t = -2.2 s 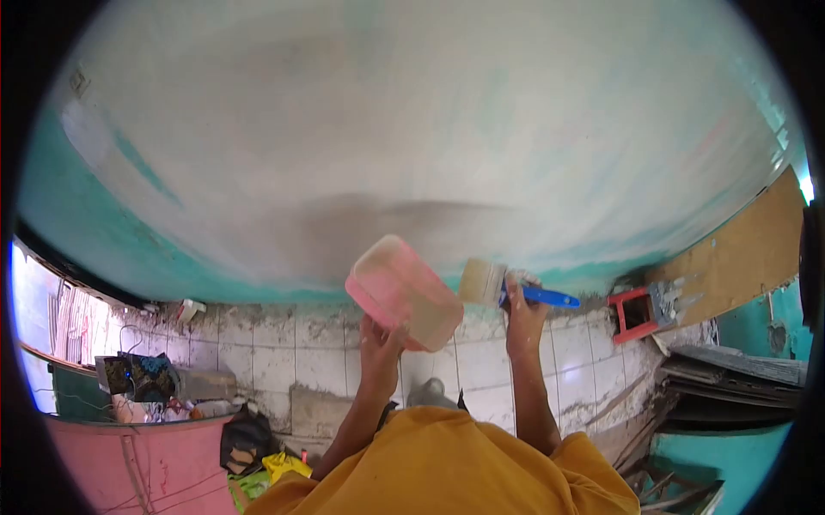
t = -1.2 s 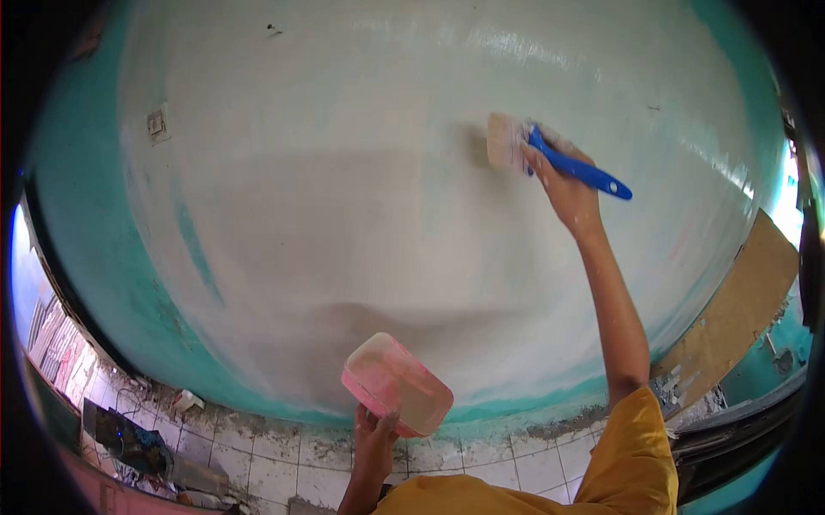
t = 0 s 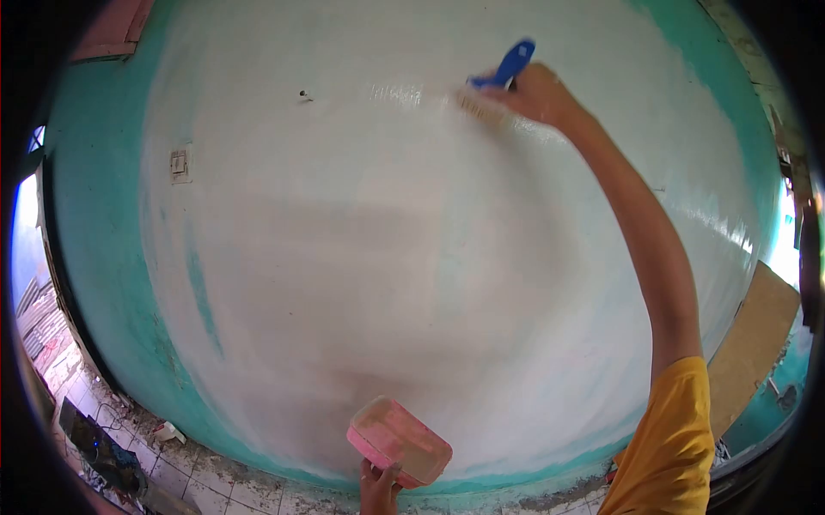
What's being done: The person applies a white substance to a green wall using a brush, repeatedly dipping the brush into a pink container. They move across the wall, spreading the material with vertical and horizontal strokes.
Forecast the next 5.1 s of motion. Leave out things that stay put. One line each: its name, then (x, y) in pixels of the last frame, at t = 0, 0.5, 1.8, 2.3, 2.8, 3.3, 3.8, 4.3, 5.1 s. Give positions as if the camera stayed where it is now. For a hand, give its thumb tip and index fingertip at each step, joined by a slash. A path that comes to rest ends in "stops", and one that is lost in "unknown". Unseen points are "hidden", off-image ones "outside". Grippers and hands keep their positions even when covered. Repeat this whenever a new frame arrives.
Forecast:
pink plastic container: (400, 442) (391, 440) (345, 466) (341, 468) (325, 465) (325, 476) (309, 465) (280, 451) (255, 443)
blue-handled paintbrush: (496, 77) (456, 240) (385, 219) (390, 43) (342, 165) (317, 305) (315, 176) (285, 106) (260, 98)
left hand: (402, 470)/(380, 448) (386, 462)/(368, 446) (335, 486)/(330, 470) (330, 487)/(323, 471) (318, 487)/(315, 470) (321, 498)/(316, 486) (302, 486)/(298, 474) (266, 474)/(268, 460) (242, 460)/(245, 450)
right hand: (483, 93)/(489, 85) (467, 246)/(453, 235) (403, 220)/(379, 204) (377, 56)/(396, 51) (322, 187)/(356, 181) (325, 300)/(320, 294) (329, 175)/(322, 167) (274, 127)/(296, 116) (263, 103)/(270, 94)

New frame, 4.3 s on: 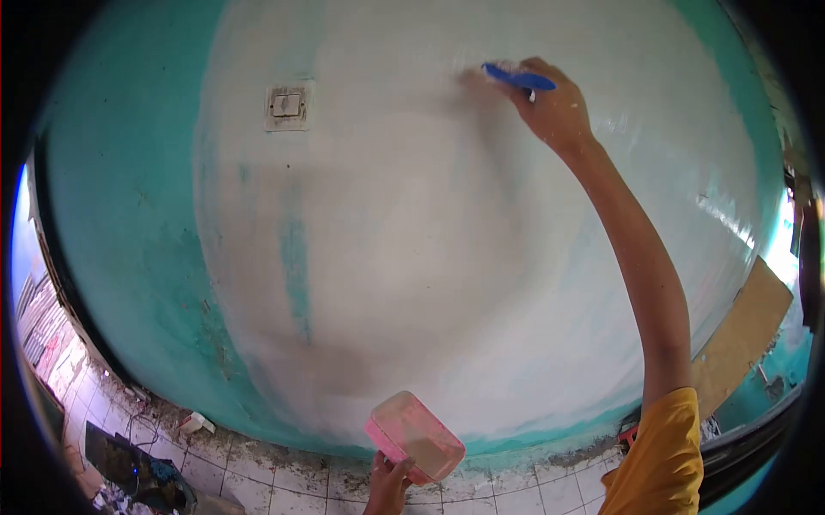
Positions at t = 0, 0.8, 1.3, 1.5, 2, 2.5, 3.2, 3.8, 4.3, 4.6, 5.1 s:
pink plastic container: (415, 436) (394, 436) (362, 434) (362, 434) (356, 420) (381, 406) (410, 407) (423, 408) (426, 416) (424, 422) (420, 427)
blue-handled paintbrush: (508, 76) (480, 56) (431, 277) (456, 197) (433, 360) (471, 434) (476, 445) (505, 436) (513, 437) (513, 438) (521, 432)
left hand: (408, 466)/(397, 449) (388, 460)/(375, 446) (360, 457)/(347, 443) (358, 456)/(346, 443) (354, 445)/(339, 429) (385, 441)/(363, 416) (417, 450)/(388, 414) (424, 445)/(400, 413) (429, 452)/(405, 421) (427, 456)/(404, 426) (419, 458)/(398, 431)
right hand: (496, 94)/(511, 89) (492, 63)/(493, 56) (440, 284)/(430, 265) (456, 206)/(453, 193) (424, 363)/(428, 347) (459, 433)/(463, 424) (461, 443)/(469, 435) (494, 429)/(498, 430) (505, 429)/(506, 430) (504, 431)/(508, 428) (526, 427)/(522, 427)

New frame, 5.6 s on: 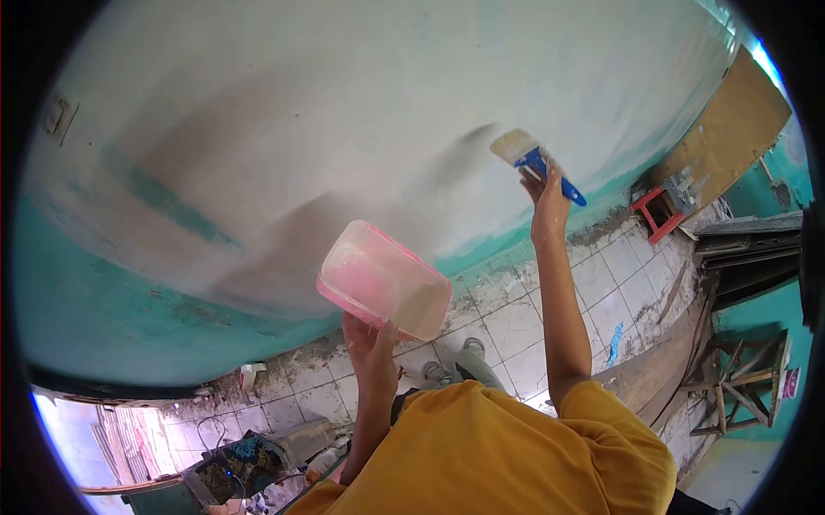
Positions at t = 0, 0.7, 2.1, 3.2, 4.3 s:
pink plastic container: (384, 281) (418, 253) (421, 272) (390, 309) (375, 317)
blue-handled paintbrush: (535, 162) (501, 204) (504, 165) (491, 199) (475, 216)
left hand: (393, 322)/(364, 296) (428, 287)/(394, 270) (429, 302)/(399, 285) (395, 342)/(369, 319) (377, 352)/(355, 328)
right hand: (554, 162)/(541, 155) (510, 198)/(503, 199) (524, 178)/(514, 172) (509, 209)/(501, 203) (486, 216)/(481, 216)

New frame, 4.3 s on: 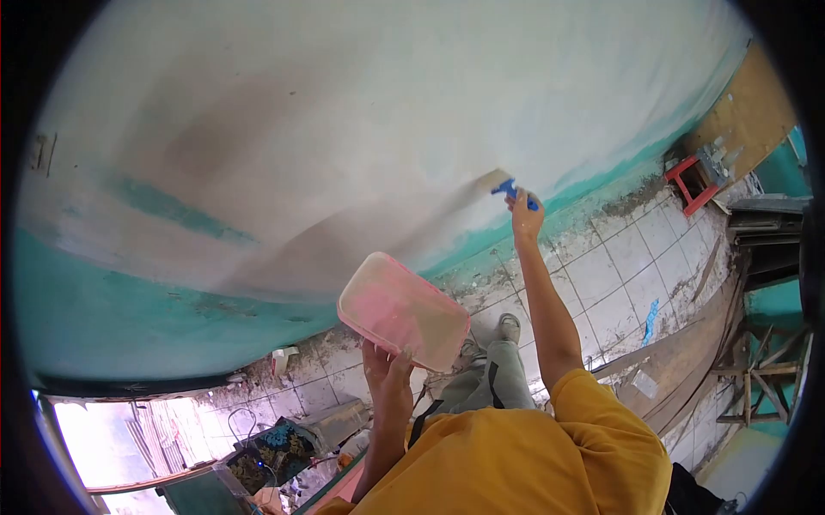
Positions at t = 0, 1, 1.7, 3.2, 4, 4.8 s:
pink plastic container: (404, 312) (386, 322) (390, 322) (393, 323) (396, 297) (312, 306)
blue-handled paintbrush: (509, 189) (489, 171) (499, 195) (503, 191) (481, 173) (450, 200)
left hand: (406, 352)/(382, 324) (383, 360)/(369, 330) (390, 360)/(371, 331) (391, 360)/(374, 333) (397, 336)/(379, 310) (302, 337)/(299, 313)
right hand: (522, 189)/(515, 189) (501, 172)/(495, 168) (514, 195)/(508, 191) (519, 197)/(512, 191) (502, 186)/(493, 178) (471, 213)/(464, 203)

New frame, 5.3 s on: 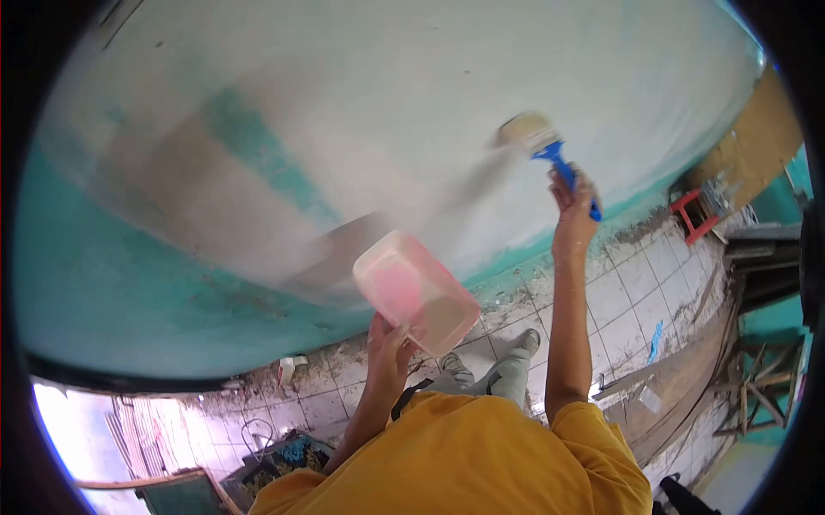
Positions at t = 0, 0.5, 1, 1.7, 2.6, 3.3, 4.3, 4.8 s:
pink plastic container: (416, 292) (395, 282) (431, 283) (486, 323) (323, 325) (289, 322) (309, 339) (314, 342)
blue-handled paintbrush: (552, 156) (516, 236) (523, 309) (579, 332) (429, 335) (409, 194) (253, 35) outside
left hand: (403, 325)/(397, 299) (388, 319)/(371, 294) (458, 336)/(415, 300) (522, 365)/(467, 342) (348, 363)/(317, 342) (294, 360)/(284, 333) (293, 368)/(295, 335) (287, 359)/(301, 335)
right hand: (584, 177)/(570, 165) (540, 243)/(531, 239) (551, 291)/(544, 301) (610, 308)/(602, 318) (417, 320)/(436, 325) (382, 189)/(402, 163) (264, 25)/(234, 19) outside

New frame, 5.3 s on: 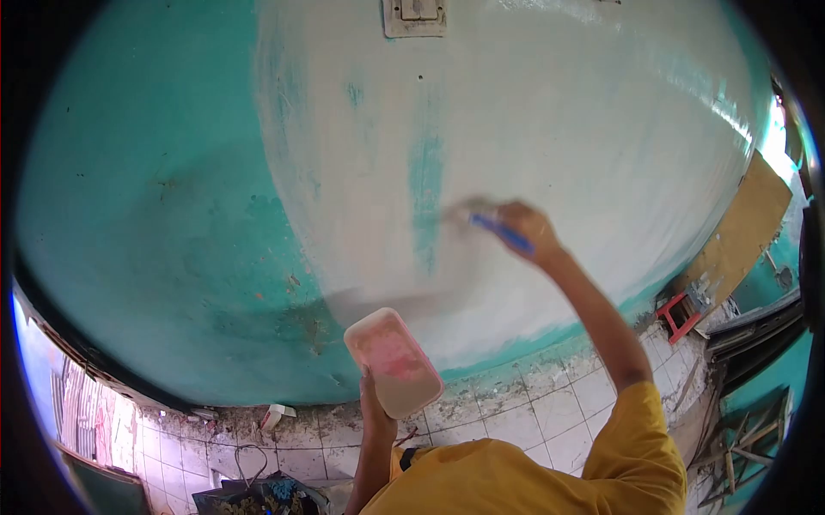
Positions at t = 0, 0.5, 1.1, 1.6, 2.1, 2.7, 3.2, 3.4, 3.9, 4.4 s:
pink plastic container: (393, 362) (414, 368) (451, 382) (444, 392) (403, 391) (394, 394) (399, 395) (396, 391) (395, 391) hidden
blue-handled paintbrush: (491, 225) (501, 216) (510, 159) (498, 177) (467, 293) (463, 298) (485, 237) (471, 299) (482, 264) (489, 182)
left hand: (364, 371)/(382, 358) (387, 378)/(399, 369) (426, 395)/(434, 381) (419, 408)/(428, 394) (375, 402)/(386, 390) (368, 401)/(379, 392) (371, 400)/(384, 394) (368, 398)/(381, 391) (364, 398)/(379, 387) unknown
right hand: (497, 226)/(475, 215) (511, 217)/(493, 201) (523, 164)/(501, 146) (505, 178)/(505, 169) (479, 293)/(462, 286) (470, 290)/(458, 279) (489, 233)/(480, 223) (478, 297)/(464, 288) (483, 263)/(477, 252) (496, 179)/(484, 157)

